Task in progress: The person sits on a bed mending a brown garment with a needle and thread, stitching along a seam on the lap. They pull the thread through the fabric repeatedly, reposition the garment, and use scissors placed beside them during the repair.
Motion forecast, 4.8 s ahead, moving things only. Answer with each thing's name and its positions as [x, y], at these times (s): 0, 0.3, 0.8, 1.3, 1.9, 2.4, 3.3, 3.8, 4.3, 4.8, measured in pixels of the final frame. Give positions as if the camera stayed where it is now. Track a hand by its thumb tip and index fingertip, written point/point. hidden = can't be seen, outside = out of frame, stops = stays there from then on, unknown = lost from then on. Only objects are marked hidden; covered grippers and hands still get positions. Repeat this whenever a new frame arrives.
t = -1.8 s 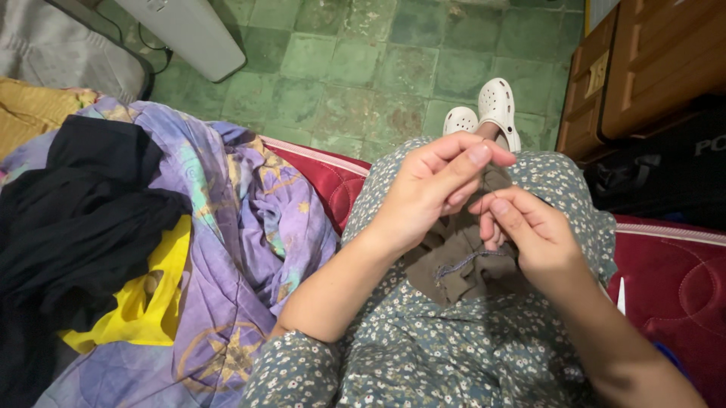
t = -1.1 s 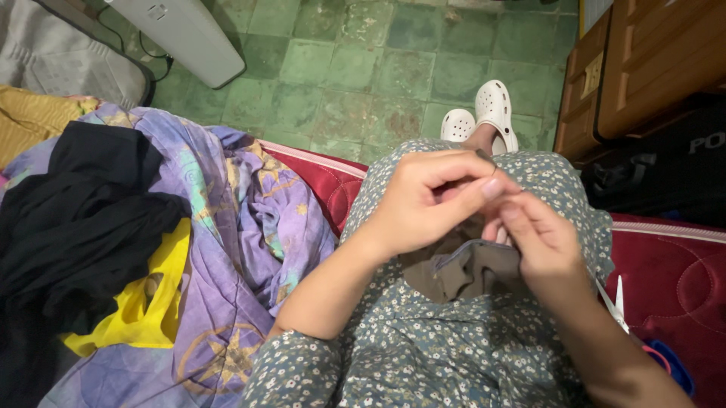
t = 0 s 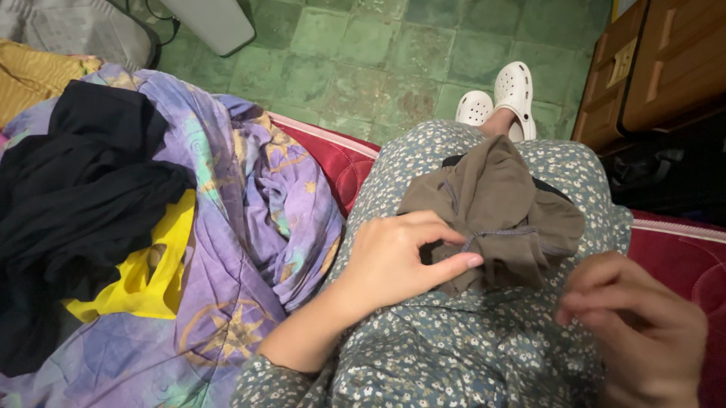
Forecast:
sewing needle with thread: [529, 256] [532, 276] [490, 258] [495, 265] [497, 263] [496, 258] [497, 276] hidden hidden hidden
left hand: [473, 259]/[456, 240] [469, 253]/[464, 242] [471, 257]/[470, 250] [471, 260]/[469, 248] [475, 259]/[473, 247] [477, 255]/[477, 246] [479, 268]/[478, 255] [465, 286]/[483, 271] [467, 295]/[489, 284] [466, 302]/[487, 304]
right hand: [580, 308]/[571, 300] [548, 292]/[548, 279] [504, 281]/[512, 281] [506, 290]/[519, 290] [505, 286]/[519, 287] [499, 278]/[509, 278] [499, 284]/[516, 283] [505, 295]/[520, 305] [504, 303]/[523, 315] [501, 311]/[523, 322]

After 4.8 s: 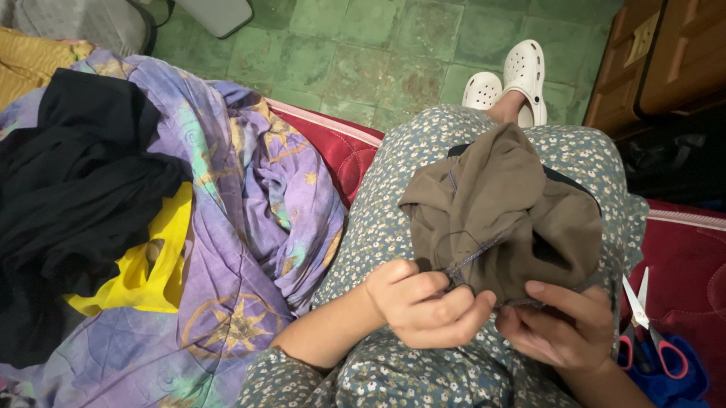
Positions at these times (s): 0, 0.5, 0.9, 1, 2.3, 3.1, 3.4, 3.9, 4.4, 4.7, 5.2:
brown garment: [501, 212] [501, 212] [501, 212] [500, 212] [500, 212] [495, 208] [497, 207] [498, 212] [491, 213] [481, 248] [481, 248]
sewing needle with thread: hidden hidden hidden hidden hidden [500, 277] [502, 250] [486, 165] [490, 58] [582, 194] [629, 149]
left hand: [468, 297]/[490, 300] [464, 297]/[490, 294] [461, 297]/[490, 294] [461, 297]/[490, 294] [461, 296]/[491, 290] [481, 284]/[486, 264] [488, 247]/[489, 237] [474, 154]/[472, 150] [481, 62]/[487, 69] [594, 173]/[582, 167] [496, 276]/[472, 247]
right hand: [505, 303]/[528, 314] [506, 302]/[524, 311] [507, 302]/[520, 307] [507, 302]/[520, 307] [505, 300]/[522, 311] [504, 275]/[523, 277] [496, 267]/[513, 262] [513, 257]/[519, 246] [511, 262]/[514, 249] [596, 205]/[575, 178] [664, 149]/[629, 148]

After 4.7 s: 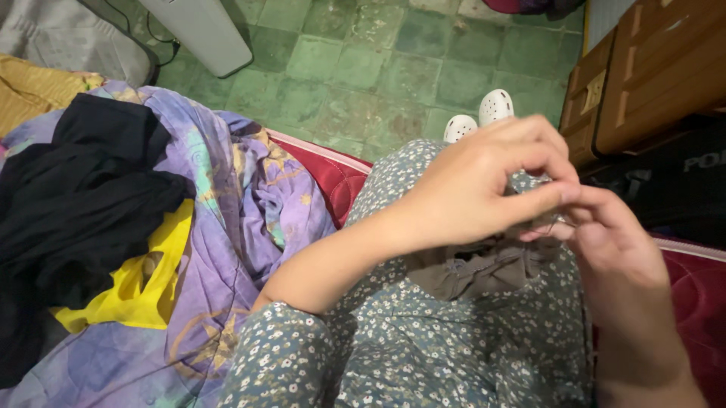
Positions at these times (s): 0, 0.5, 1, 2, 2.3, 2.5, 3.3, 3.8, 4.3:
brown garment: [476, 255] [476, 255] [479, 219] [495, 230] [495, 230] [495, 230] [495, 230] [490, 217] [481, 222]
sewing needle with thread: [561, 210] [598, 174] hidden hidden hidden [591, 109] [529, 197] [527, 179] [507, 189]
left hand: [570, 190]/[560, 186] [489, 284]/[467, 257] [456, 270]/[455, 263] [495, 212]/[525, 203] [502, 236]/[508, 240] [497, 212]/[508, 217] [512, 180]/[523, 175] [491, 259]/[494, 233] [475, 257]/[475, 248]
right hand: [573, 222]/[555, 198] [626, 174]/[599, 174] [500, 229]/[489, 219] outside/[693, 76] outside/[672, 47] [586, 117]/[555, 128] [529, 213]/[501, 220] [528, 191]/[516, 172] [514, 198]/[497, 180]

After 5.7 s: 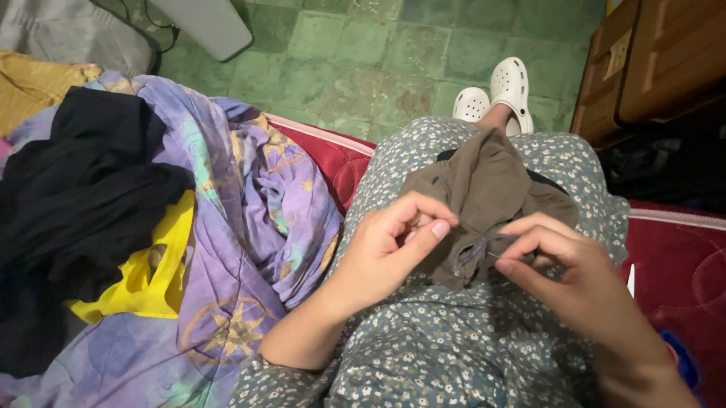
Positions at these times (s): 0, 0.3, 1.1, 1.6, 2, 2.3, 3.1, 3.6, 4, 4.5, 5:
sewing needle with thread: [495, 255] [513, 249] [516, 256] [509, 252] [510, 249] [508, 256] [508, 284] [508, 292] [498, 276] [494, 261] [497, 254]
left hand: [442, 230]/[449, 228] [480, 258]/[480, 239] [492, 251]/[492, 247] [493, 252]/[493, 246] [496, 252]/[493, 240] [488, 256]/[494, 243] [471, 282]/[498, 274] [472, 285]/[498, 279] [478, 272]/[491, 262] [462, 210]/[472, 205] [490, 257]/[491, 246]
right hand: [505, 264]/[508, 258] [521, 264]/[526, 260] [521, 274]/[536, 272] [514, 271]/[527, 267] [513, 266]/[526, 262] [511, 271]/[523, 265] [506, 285]/[528, 287] [504, 292]/[529, 301] [500, 281]/[519, 275] [498, 271]/[508, 264] [496, 266]/[502, 259]

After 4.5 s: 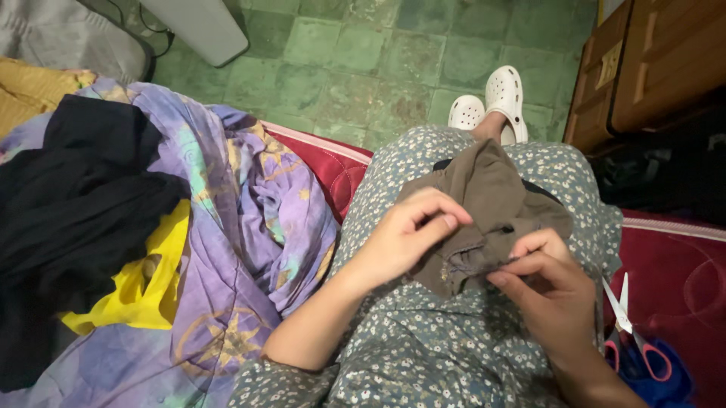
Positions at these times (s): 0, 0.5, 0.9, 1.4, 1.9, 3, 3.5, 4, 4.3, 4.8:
brown garment: [483, 215] [484, 218] [488, 225] [494, 228] stops
sewing needle with thread: [488, 271] [490, 264] [478, 236] [477, 147] [560, 166] [520, 205] [509, 220] [512, 222] hidden hidden
left hand: [455, 220]/[465, 216] [483, 268]/[484, 256] [473, 232]/[466, 228] [468, 148]/[465, 153] [527, 186]/[550, 180] [520, 168]/[534, 186] [528, 171]/[534, 180] [509, 207]/[502, 212] [479, 248]/[428, 242] outside/[512, 377]
right hand: [492, 280]/[502, 273] [490, 276]/[495, 269] [519, 275]/[504, 291] [556, 250]/[534, 269] [587, 168]/[552, 178] [522, 222]/[504, 228] [508, 228]/[495, 231] [523, 232]/[506, 228] [626, 250]/[584, 252] [717, 310]/[662, 316]

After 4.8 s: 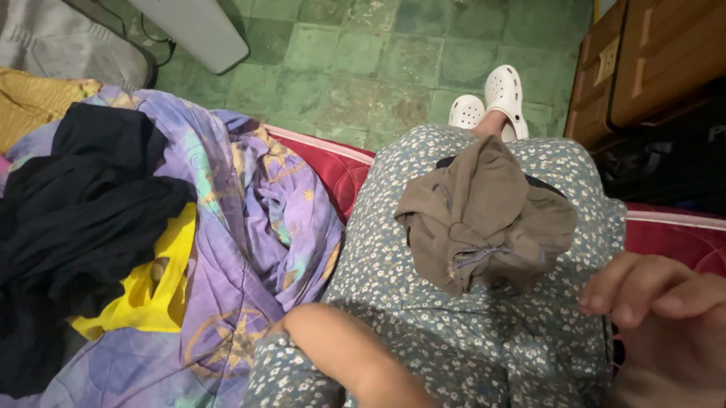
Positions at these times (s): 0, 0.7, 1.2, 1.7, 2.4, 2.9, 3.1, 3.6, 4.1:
brown garment: [485, 215] [485, 215] [485, 215] [479, 214] [489, 209] [495, 204] stops
sewing needle with thread: hidden hidden hidden [491, 265] [507, 267] [506, 270] stops
left hand: outside/[514, 371] [475, 291]/[569, 318] [425, 256]/[434, 273] [460, 283]/[463, 270] [478, 267]/[475, 260] [483, 265]/[481, 259] [482, 263]/[480, 256] [484, 264]/[480, 254] [488, 270]/[488, 258]
right hand: [719, 303]/[664, 310] outside [536, 290]/[529, 286] [502, 279]/[501, 275] [517, 282]/[528, 286] [510, 287]/[525, 288] [507, 281]/[522, 283] [506, 276]/[520, 279] [503, 274]/[520, 280]

